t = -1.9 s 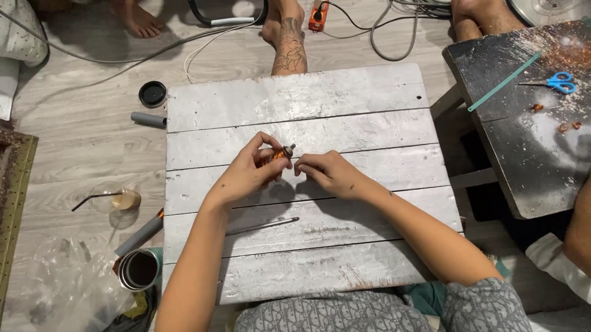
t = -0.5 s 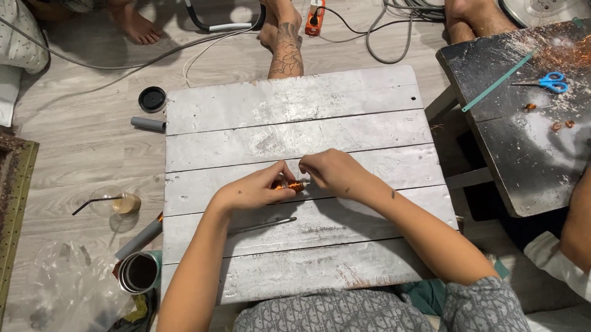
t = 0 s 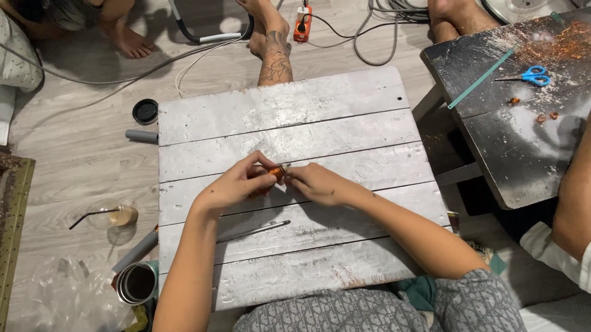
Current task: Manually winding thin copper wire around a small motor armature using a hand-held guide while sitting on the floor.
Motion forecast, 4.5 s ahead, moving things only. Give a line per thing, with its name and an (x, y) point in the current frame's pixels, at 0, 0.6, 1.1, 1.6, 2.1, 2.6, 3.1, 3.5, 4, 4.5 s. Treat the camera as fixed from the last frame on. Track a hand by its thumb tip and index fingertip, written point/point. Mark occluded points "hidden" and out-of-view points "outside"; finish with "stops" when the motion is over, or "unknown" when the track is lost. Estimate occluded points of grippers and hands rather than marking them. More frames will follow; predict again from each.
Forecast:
copper-wound motor armature: (271, 174) (275, 174) (281, 196) (272, 167) (280, 188) (272, 175) (276, 189) (276, 189) (254, 151) (221, 137)
left hand: (275, 181)/(276, 170) (284, 182)/(276, 171) (287, 203)/(286, 192) (278, 174)/(267, 163) (283, 195)/(275, 185) (280, 184)/(265, 178) (279, 197)/(270, 183) (288, 197)/(288, 181) (263, 154)/(259, 139) (230, 138)/(226, 122)
right hand: (292, 181)/(287, 187) (299, 186)/(299, 187) (303, 177)/(293, 177) (294, 180)/(296, 189) (301, 177)/(297, 184) (294, 189)/(294, 191) (295, 178)/(297, 187) (292, 188)/(297, 187) (305, 156)/(298, 150) (309, 148)/(303, 148)

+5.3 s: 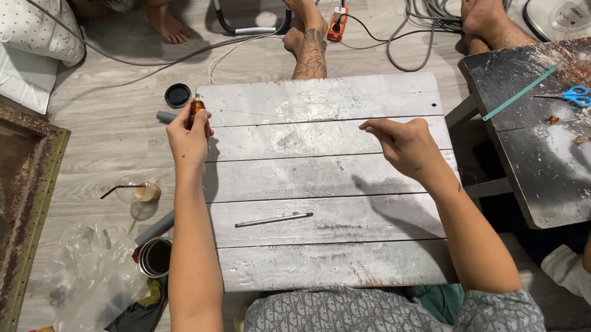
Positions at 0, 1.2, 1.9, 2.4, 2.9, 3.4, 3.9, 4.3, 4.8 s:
copper-wound motor armature: (197, 113) (296, 145) (301, 159) (308, 163) (351, 151) (313, 122) (260, 129) (259, 153) (251, 134)
left hand: (201, 112)/(194, 101) (304, 149)/(305, 131) (313, 169)/(296, 152) (312, 172)/(301, 152) (357, 150)/(366, 135) (323, 121)/(326, 109) (260, 118)/(261, 111) (262, 155)/(263, 138) (255, 129)/(250, 123)
right hand: (371, 125)/(364, 126) (316, 153)/(311, 160) (326, 154)/(323, 161) (329, 162)/(323, 164) (430, 137)/(423, 135) (411, 135)/(386, 138) (318, 166)/(307, 159) (303, 140)/(302, 147) (271, 153)/(272, 151)

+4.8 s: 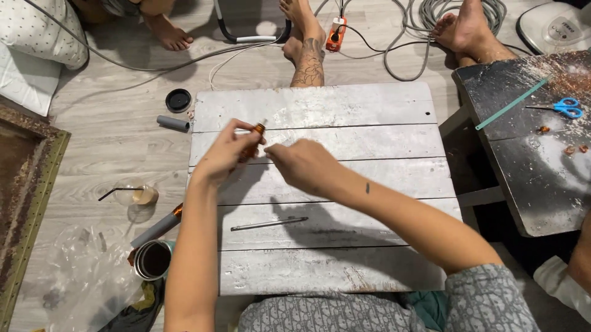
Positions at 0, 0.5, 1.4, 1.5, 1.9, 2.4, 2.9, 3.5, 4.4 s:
copper-wound motor armature: (253, 139) (290, 170) (291, 165) (287, 154) (289, 163) (285, 159) (263, 132) (290, 166) (299, 171)
left hand: (257, 134)/(253, 129) (294, 171)/(293, 161) (302, 171)/(296, 162) (295, 158)/(288, 149) (294, 165)/(293, 154) (293, 167)/(289, 151) (268, 131)/(268, 118) (296, 174)/(298, 149) (302, 178)/(305, 153)
right hand: (272, 158)/(273, 155) (291, 137)/(294, 137) (308, 167)/(305, 166) (305, 163)/(306, 161) (306, 152)/(306, 154) (297, 159)/(289, 150) (302, 150)/(289, 130) (315, 146)/(313, 157) (316, 149)/(313, 155)

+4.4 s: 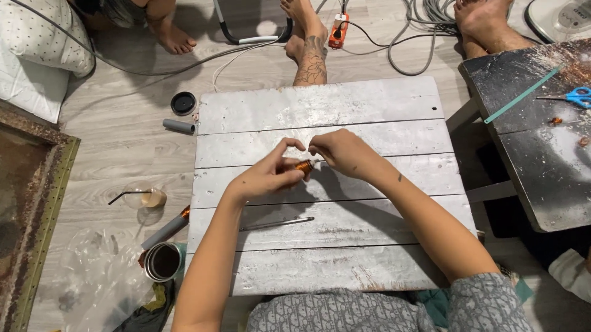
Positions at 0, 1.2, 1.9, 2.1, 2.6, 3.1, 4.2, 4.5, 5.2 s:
copper-wound motor armature: (299, 169) (294, 163) (302, 189) (295, 175) (281, 150) (299, 175) (292, 172) (299, 162) (306, 172)
left hand: (302, 176)/(305, 151) (301, 169)/(304, 153) (304, 194)/(301, 179) (302, 181)/(302, 164) (288, 150)/(291, 142) (302, 182)/(303, 169) (299, 179)/(292, 168) (305, 165)/(300, 154) (315, 173)/(311, 161)
right hand: (316, 146)/(313, 153) (313, 166)/(307, 169) (317, 159)/(312, 164) (310, 171)/(309, 175) (308, 162)/(310, 168) (315, 154)/(305, 154) (307, 161)/(295, 161) (319, 150)/(312, 152) (319, 155)/(312, 155)

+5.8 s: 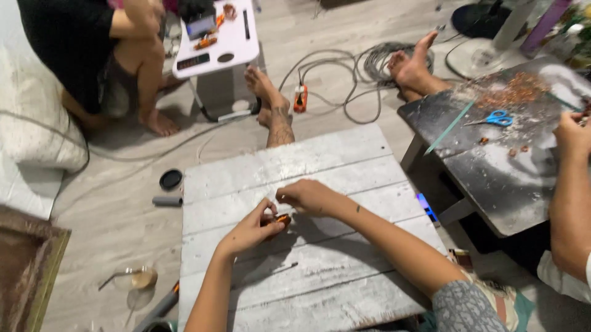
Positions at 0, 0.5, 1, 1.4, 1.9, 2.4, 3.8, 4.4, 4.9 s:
copper-wound motor armature: (278, 220) (270, 215) (266, 215) (259, 206) (265, 212) (258, 205) (255, 204) (268, 224) (252, 208)
left hand: (284, 227)/(277, 215) (282, 218)/(283, 222) (271, 205)/(279, 204) (262, 196)/(268, 190) (276, 214)/(267, 208) (266, 213)/(266, 199) (260, 207)/(254, 197) (268, 232)/(263, 217) (254, 215)/(245, 202)
right hand: (285, 201)/(279, 196) (282, 205)/(275, 205) (280, 209)/(276, 205) (278, 201)/(278, 201) (271, 203)/(275, 202) (265, 205)/(268, 205) (266, 206)/(265, 207) (274, 204)/(278, 205) (267, 214)/(270, 223)

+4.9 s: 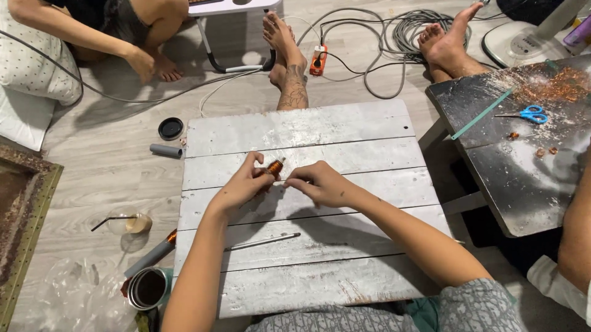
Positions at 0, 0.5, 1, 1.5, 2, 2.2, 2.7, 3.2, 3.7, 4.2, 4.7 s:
copper-wound motor armature: (271, 172) (289, 200) (275, 179) (280, 189) (290, 207) (281, 196) (272, 173) (288, 204) (275, 177) (270, 171) (268, 171)
left hand: (272, 180)/(264, 164) (289, 206)/(286, 187) (273, 184)/(266, 165) (291, 196)/(282, 176) (285, 212)/(282, 190) (288, 205)/(278, 185) (271, 179)/(263, 160) (281, 209)/(281, 189) (279, 187)/(284, 176) (275, 164)/(280, 165) (273, 164)/(280, 163)
right hand: (290, 181)/(291, 190) (297, 177)/(297, 182) (297, 183)/(295, 198) (301, 190)/(300, 194) (304, 184)/(295, 187) (298, 190)/(296, 193) (291, 184)/(289, 191) (298, 183)/(291, 188) (294, 189)/(289, 185) (287, 173)/(288, 174) (289, 175)/(292, 178)

